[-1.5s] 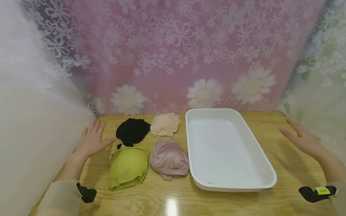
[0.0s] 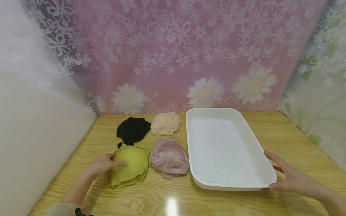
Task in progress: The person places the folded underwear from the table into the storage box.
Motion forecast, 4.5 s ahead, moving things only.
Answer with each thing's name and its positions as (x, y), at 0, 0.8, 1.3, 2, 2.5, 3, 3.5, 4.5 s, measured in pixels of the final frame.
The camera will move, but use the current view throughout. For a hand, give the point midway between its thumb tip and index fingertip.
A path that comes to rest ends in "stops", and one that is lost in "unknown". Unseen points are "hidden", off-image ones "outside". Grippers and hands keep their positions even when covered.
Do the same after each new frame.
folded lime green bra: (130, 164) (132, 164) (132, 161) (134, 137) (161, 117) (188, 104) (213, 111) (219, 128)
left hand: (126, 157) (128, 158) (124, 156) (124, 134) (149, 113) (176, 101) (203, 108) (212, 123)

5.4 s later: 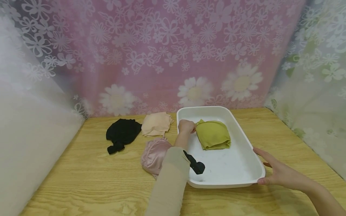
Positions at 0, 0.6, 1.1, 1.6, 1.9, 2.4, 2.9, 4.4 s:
folded pink satin bra: (155, 156) (155, 156) (155, 156) (155, 156) (155, 156) (155, 156) (156, 159) (155, 148)
left hand: (198, 125) (193, 110) (175, 109) (157, 123) (155, 133) (158, 145) (160, 145) (153, 140)

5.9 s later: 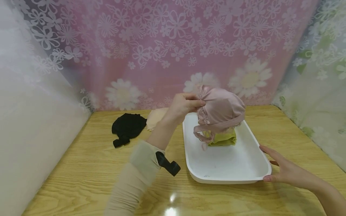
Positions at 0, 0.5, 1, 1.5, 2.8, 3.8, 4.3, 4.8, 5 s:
folded pink satin bra: (220, 110) (224, 138) (214, 154) (220, 159) (217, 163) stops
left hand: (207, 103) (216, 129) (211, 142) (208, 146) (167, 123) (128, 120) (117, 118) stops

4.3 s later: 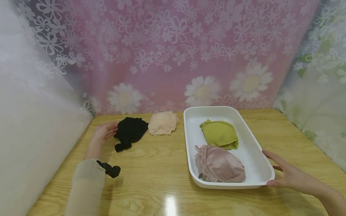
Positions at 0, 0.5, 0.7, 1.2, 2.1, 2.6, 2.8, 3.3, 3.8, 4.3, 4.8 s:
folded black bra: (131, 131) (131, 131) (131, 131) (131, 131) (133, 131) (132, 129) (131, 125) (134, 121) (145, 115) (163, 104) (196, 106)
left hand: (120, 121) (118, 122) (120, 123) (124, 125) (124, 130) (125, 122) (125, 117) (129, 112) (141, 104) (158, 92) (191, 95)

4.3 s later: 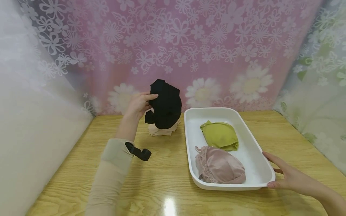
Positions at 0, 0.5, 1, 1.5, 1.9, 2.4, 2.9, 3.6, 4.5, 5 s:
folded black bra: (165, 105) (198, 106) (231, 128) (226, 151) (221, 161) (221, 162) stops
folded peach bra: (163, 130) (163, 130) (163, 130) (163, 130) (163, 130) (163, 130) (163, 130) (163, 130) (163, 130) (167, 122)
left hand: (160, 93) (193, 96) (225, 118) (224, 139) (213, 145) (208, 147) (192, 137) (160, 119) (153, 119) (156, 121)

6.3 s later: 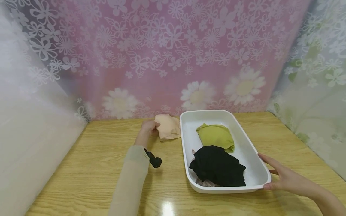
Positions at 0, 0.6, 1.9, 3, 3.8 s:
folded peach bra: (168, 127) (159, 119) (206, 106) (217, 131) (215, 135)
left hand: (162, 122) (154, 112) (200, 97) (213, 122) unknown

